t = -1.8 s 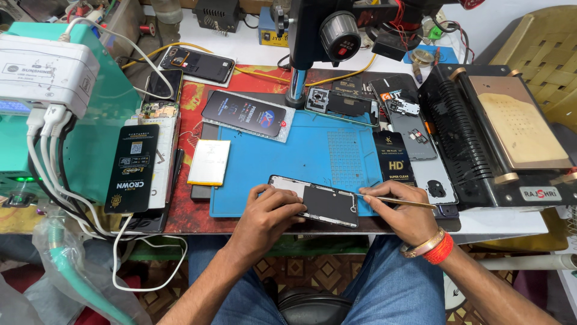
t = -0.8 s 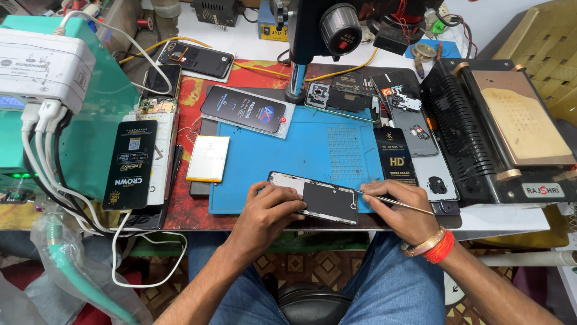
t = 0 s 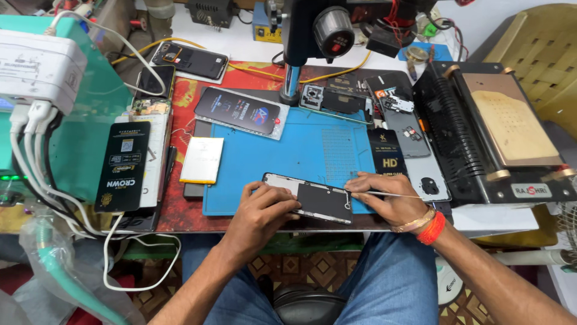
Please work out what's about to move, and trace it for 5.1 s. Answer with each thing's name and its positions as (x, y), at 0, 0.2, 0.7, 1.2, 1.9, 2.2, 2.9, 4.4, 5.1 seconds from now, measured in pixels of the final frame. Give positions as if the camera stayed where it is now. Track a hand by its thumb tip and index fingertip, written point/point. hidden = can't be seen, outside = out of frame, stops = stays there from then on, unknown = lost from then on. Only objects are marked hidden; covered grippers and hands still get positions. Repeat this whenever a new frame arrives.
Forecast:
thin metal scraping tool: (383, 194) (379, 190) (379, 188) (385, 183) (396, 190) (380, 187) (342, 176) (385, 157) (388, 188)
right hand: (359, 197)/(353, 190) (354, 193)/(348, 185) (356, 195)/(348, 186) (357, 189)/(351, 183) (360, 195)/(357, 188) (347, 191)/(346, 185) (328, 184)/(323, 178) (358, 163)/(355, 157) (364, 189)/(359, 182)

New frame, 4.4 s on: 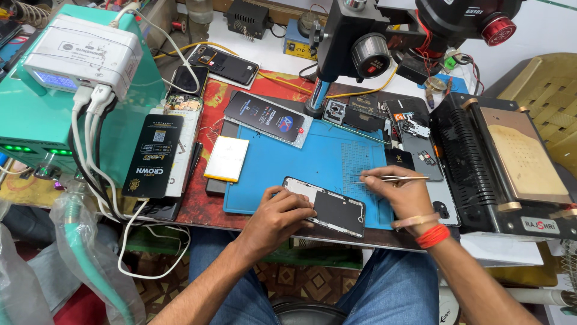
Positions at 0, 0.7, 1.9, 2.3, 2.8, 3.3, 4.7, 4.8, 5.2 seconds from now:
thin metal scraping tool: (396, 178) (396, 208) (395, 209) (395, 209) (374, 203) (369, 202) (345, 187) (338, 185) (355, 184)
right hand: (370, 180)/(366, 175) (373, 207)/(369, 199) (372, 208)/(370, 201) (373, 208)/(370, 201) (349, 201)/(342, 192) (343, 199)/(336, 190) (321, 188)/(316, 180) (314, 186)/(308, 177) (332, 186)/(327, 182)

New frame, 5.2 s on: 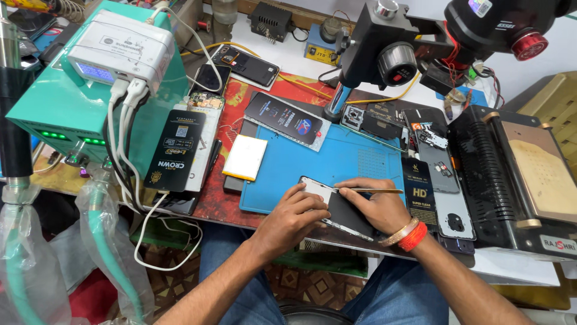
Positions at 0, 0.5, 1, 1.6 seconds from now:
black and silver phone frame: (336, 209) (339, 219) stops
thin metal scraping tool: (368, 190) (367, 202) (376, 206) (376, 208)
right hand: (344, 191)/(339, 187) (345, 201)/(338, 193) (351, 205)/(346, 197) (351, 206)/(346, 197)

